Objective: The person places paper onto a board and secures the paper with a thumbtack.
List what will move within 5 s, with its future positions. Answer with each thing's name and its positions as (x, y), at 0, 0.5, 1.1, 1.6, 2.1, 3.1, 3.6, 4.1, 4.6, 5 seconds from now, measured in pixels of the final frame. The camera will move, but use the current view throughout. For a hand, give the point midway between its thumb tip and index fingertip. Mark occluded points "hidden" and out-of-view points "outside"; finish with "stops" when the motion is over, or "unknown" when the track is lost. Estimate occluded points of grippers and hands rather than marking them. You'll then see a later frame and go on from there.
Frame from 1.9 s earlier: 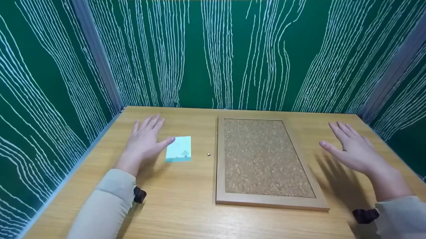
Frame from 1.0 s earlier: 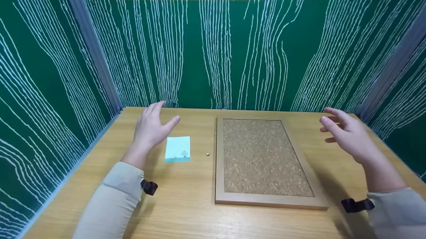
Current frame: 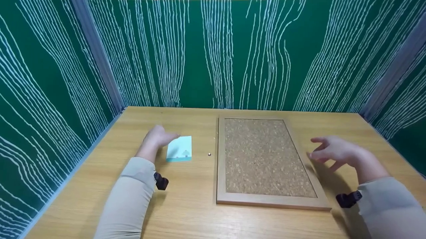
light blue note paper: (179, 149) (179, 149) (180, 149) (182, 148) (183, 147) (189, 125) (196, 121) (217, 126) (238, 141) (243, 154)
left hand: (178, 130) (183, 141) (185, 148) (186, 144) (183, 138) (188, 124) (195, 121) (214, 126) (234, 138) (241, 147)
right hand: (318, 147) (314, 159) stops

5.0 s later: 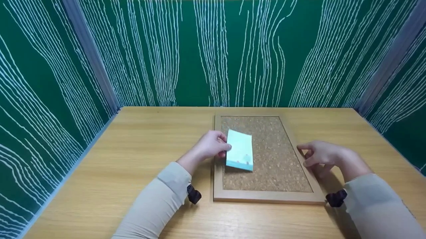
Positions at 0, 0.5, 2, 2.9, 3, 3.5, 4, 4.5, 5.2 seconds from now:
light blue note paper: (240, 150) (241, 159) (245, 163) stops
left hand: (238, 144) (240, 149) (243, 157) (242, 130) (240, 129) (233, 132) (227, 135) (218, 137) (215, 132)
right hand: (308, 155) (310, 155) (310, 156) (300, 126) (296, 127) (276, 137) (266, 153) (263, 160) (261, 163)

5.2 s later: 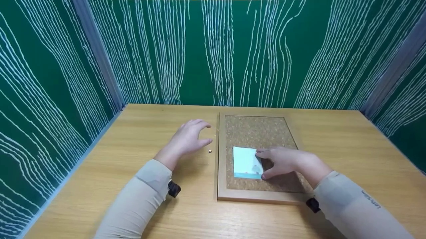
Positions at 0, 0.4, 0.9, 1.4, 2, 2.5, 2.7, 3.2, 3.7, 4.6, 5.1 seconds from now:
small metal thumbtack: (210, 151) (210, 151) (210, 151) (210, 151) (211, 145) (209, 136) (207, 135) hidden hidden (201, 160) (201, 160)
left hand: (220, 131) (218, 134) (219, 146) (218, 150) (220, 142) (217, 133) (216, 133) (207, 148) (206, 156) (214, 134) (207, 151)

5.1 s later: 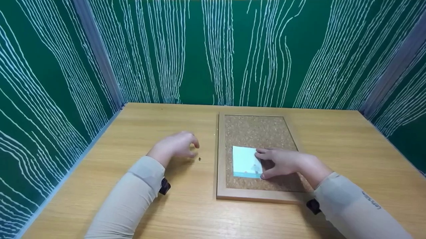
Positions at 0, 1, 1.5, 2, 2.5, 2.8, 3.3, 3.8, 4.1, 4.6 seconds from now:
small metal thumbtack: (200, 159) (201, 159) (204, 150) (207, 138) (215, 129) (215, 125) (219, 128) (227, 128) (234, 130) (240, 134)
left hand: (206, 150) (208, 159) (212, 150) (217, 137) (223, 128) (223, 124) (227, 127) (236, 128) (241, 129) (247, 133)

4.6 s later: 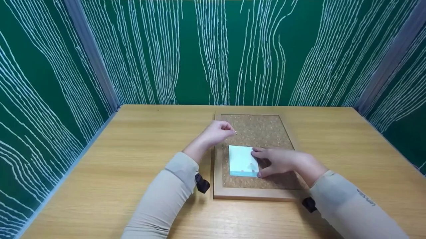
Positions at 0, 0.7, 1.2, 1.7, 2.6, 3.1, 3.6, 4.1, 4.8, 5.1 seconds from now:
small metal thumbtack: (236, 132) (238, 146) stops
left hand: (243, 132) (245, 145) (244, 147) (242, 147) (245, 148) (244, 147) stops

